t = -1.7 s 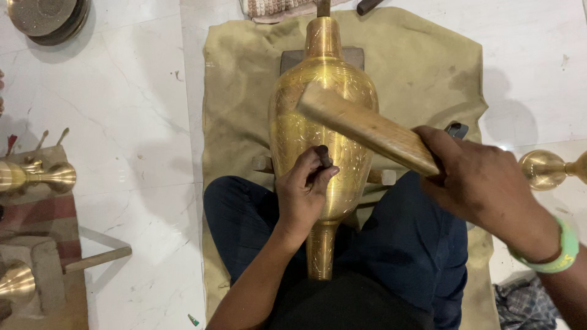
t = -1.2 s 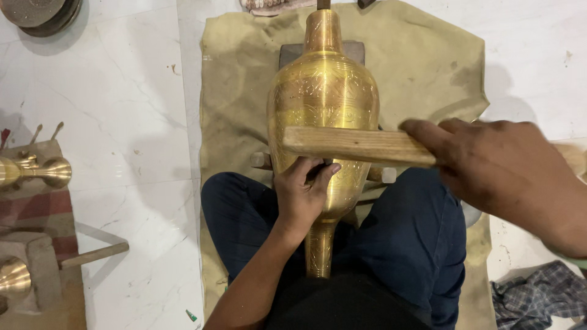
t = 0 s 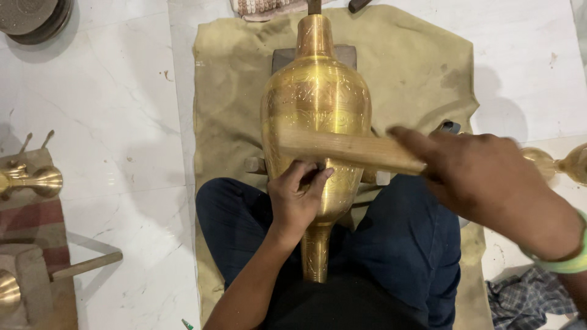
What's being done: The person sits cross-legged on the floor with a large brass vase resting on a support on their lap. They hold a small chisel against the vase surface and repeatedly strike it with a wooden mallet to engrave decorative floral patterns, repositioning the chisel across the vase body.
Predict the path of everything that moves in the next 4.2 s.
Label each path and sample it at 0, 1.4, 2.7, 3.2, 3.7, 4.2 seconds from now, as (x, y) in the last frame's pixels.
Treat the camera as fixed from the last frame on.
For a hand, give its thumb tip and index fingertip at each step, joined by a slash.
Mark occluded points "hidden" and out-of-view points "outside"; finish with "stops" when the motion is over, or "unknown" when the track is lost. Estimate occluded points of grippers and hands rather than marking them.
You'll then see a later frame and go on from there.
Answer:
wooden stick mallet: (358, 149) (373, 111) (360, 159) (364, 136) (363, 138) (358, 146)
left hand: (332, 169)/(321, 163) (331, 173)/(320, 156) (335, 175)/(325, 165) (333, 176)/(324, 157) (334, 177)/(323, 161) (333, 182)/(323, 163)
right hand: (427, 174)/(402, 133) (405, 173)/(406, 120) (431, 190)/(409, 143) (405, 188)/(397, 134) (404, 196)/(395, 129) (408, 199)/(391, 136)

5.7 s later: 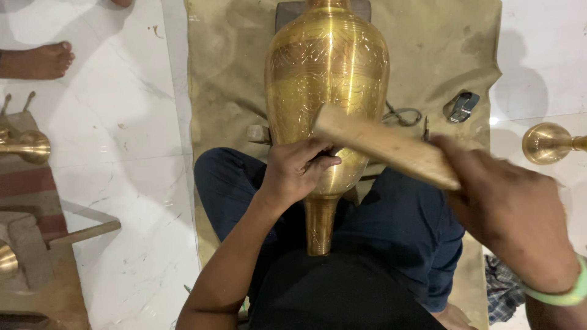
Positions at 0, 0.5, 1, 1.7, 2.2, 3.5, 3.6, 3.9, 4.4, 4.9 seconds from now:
wooden stick mallet: (390, 148) (431, 185) (507, 197) (515, 180) (414, 166) (428, 162) (447, 176) (443, 166) (460, 183) (488, 186)
small dark metal chisel: (328, 151) (333, 143) (342, 142) (344, 143) (345, 143) (355, 141) (356, 140) (359, 138) (359, 141) (329, 115)
left hand: (339, 162)/(333, 138) (336, 160)/(336, 129) (341, 160)/(348, 130) (342, 158)/(350, 132) (344, 158)/(354, 132) (348, 155)/(361, 131) (351, 155)/(365, 129) (355, 152)/(371, 129) (354, 154)/(368, 130) (339, 136)/(336, 122)
right hand: (453, 189)/(436, 138) (399, 222)/(422, 202) (437, 194)/(472, 153) (432, 213)/(453, 179) (431, 209)/(451, 169) (441, 214)/(473, 174) (437, 217)/(469, 175) (439, 216)/(473, 169) (431, 219)/(459, 177) (426, 214)/(456, 190)

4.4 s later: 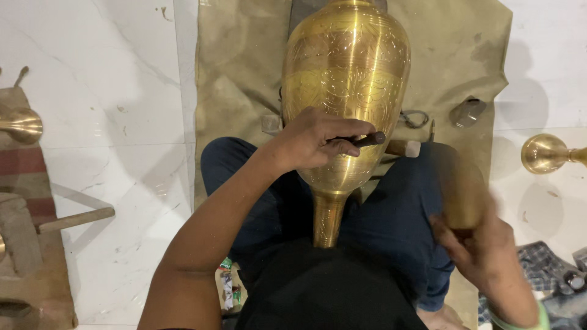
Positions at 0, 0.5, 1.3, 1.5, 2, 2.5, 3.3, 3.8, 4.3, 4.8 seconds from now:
wooden stick mallet: (460, 188) (485, 192) (476, 127) (441, 143) (486, 145) (429, 154) (424, 158) (450, 172) (475, 159) (424, 163)
small dark metal chisel: (366, 140) (337, 113) (352, 131) (352, 128) (352, 132) (355, 126) (358, 130) stops
left hand: (360, 153)/(376, 130) (346, 135)/(344, 120) (346, 148)/(357, 120) (346, 146)/(358, 120) (347, 148)/(358, 122) (349, 145)/(362, 115) (352, 150)/(365, 127) (354, 149)/(370, 122) (355, 147)/(373, 118) (352, 148)/(367, 123)
right hand: (430, 221)/(459, 182) (423, 216)/(453, 195) (450, 199)/(464, 143) (450, 202)/(461, 150) (440, 206)/(462, 158) (439, 210)/(457, 156) (442, 208)/(464, 171) (445, 210)/(464, 178) (432, 215)/(449, 191) (435, 217)/(472, 165)

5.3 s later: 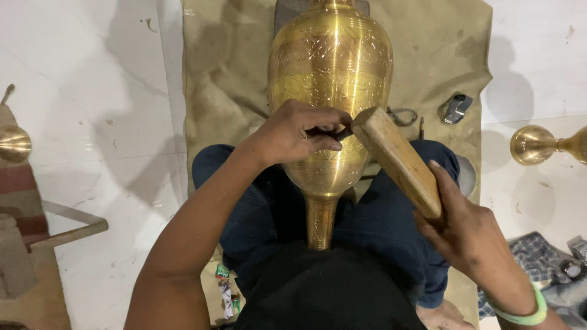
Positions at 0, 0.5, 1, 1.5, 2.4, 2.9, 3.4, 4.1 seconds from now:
wooden stick mallet: (400, 165) (411, 162) (452, 180) (408, 100) (373, 106) (399, 71) (375, 100) (408, 70)
small dark metal chisel: (341, 134) (343, 133) (306, 107) (338, 119) (336, 124) (341, 120) (340, 123) (344, 119)
left hand: (341, 150)/(353, 125) (341, 145)/(356, 122) (324, 125)/(312, 102) (339, 140)/(340, 105) (340, 141)/(337, 114) (339, 137)/(343, 107) (341, 140)/(340, 112) (343, 140)/(343, 108)
right hand: (416, 218)/(445, 165) (424, 213)/(452, 157) (403, 208)/(430, 187) (430, 161)/(444, 116) (433, 149)/(421, 100) (419, 146)/(434, 84) (432, 140)/(418, 95) (420, 141)/(434, 76)

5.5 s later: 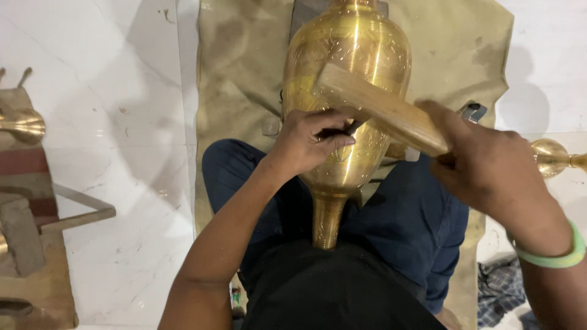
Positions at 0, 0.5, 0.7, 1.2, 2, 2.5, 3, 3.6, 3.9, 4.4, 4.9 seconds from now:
wooden stick mallet: (385, 110) (392, 106) (395, 117) (451, 154) (395, 80) (426, 70) (424, 76) (381, 97) (389, 96) (389, 93) (412, 121)
left hand: (352, 142)/(351, 122) (352, 142)/(358, 111) (348, 143)/(351, 117) (352, 143)/(346, 114) (355, 141)/(348, 115) (359, 139)/(353, 114) (359, 139)/(353, 113) (360, 140)/(352, 116) stops
right hand: (442, 160)/(431, 106) (440, 150)/(431, 103) (450, 178)/(445, 128) (407, 201)/(431, 189) (441, 143)/(446, 83) (445, 148)/(460, 85) (449, 156)/(459, 91) (458, 159)/(444, 105) (459, 156)/(449, 95) (455, 169)/(450, 101) (449, 171)/(450, 127)

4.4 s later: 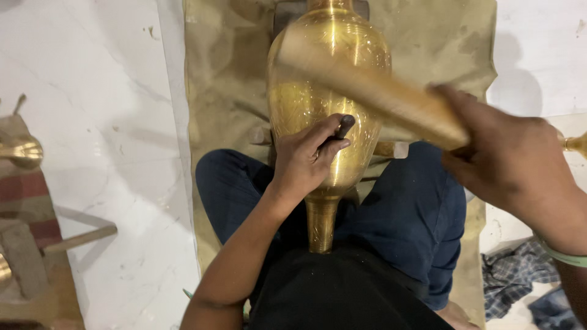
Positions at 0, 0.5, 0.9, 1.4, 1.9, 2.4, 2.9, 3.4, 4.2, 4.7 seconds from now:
wooden stick mallet: (376, 90) (402, 115) (431, 82) (403, 78) (375, 116) (404, 87) (379, 118) (426, 119) (524, 82) (455, 86)
small dark metal chisel: (343, 127) (346, 123) (345, 126) (345, 126) (340, 133) (344, 129) (340, 132) (297, 110) (346, 118) (346, 117)
left hand: (348, 143)/(342, 116) (350, 140)/(345, 117) (349, 141)/(342, 115) (349, 142)/(342, 116) (348, 143)/(344, 119) (348, 144)/(343, 120) (348, 144)/(343, 117) (314, 128)/(302, 102) (348, 138)/(347, 106) (348, 139)/(346, 108)
right hand: (448, 161)/(437, 94) (442, 163)/(440, 119) (439, 153)/(462, 89) (430, 159)/(447, 96) (454, 160)/(441, 111) (434, 155)/(443, 104) (457, 167)/(441, 115) (437, 189)/(465, 142) (447, 153)/(491, 110) (455, 148)/(480, 94)

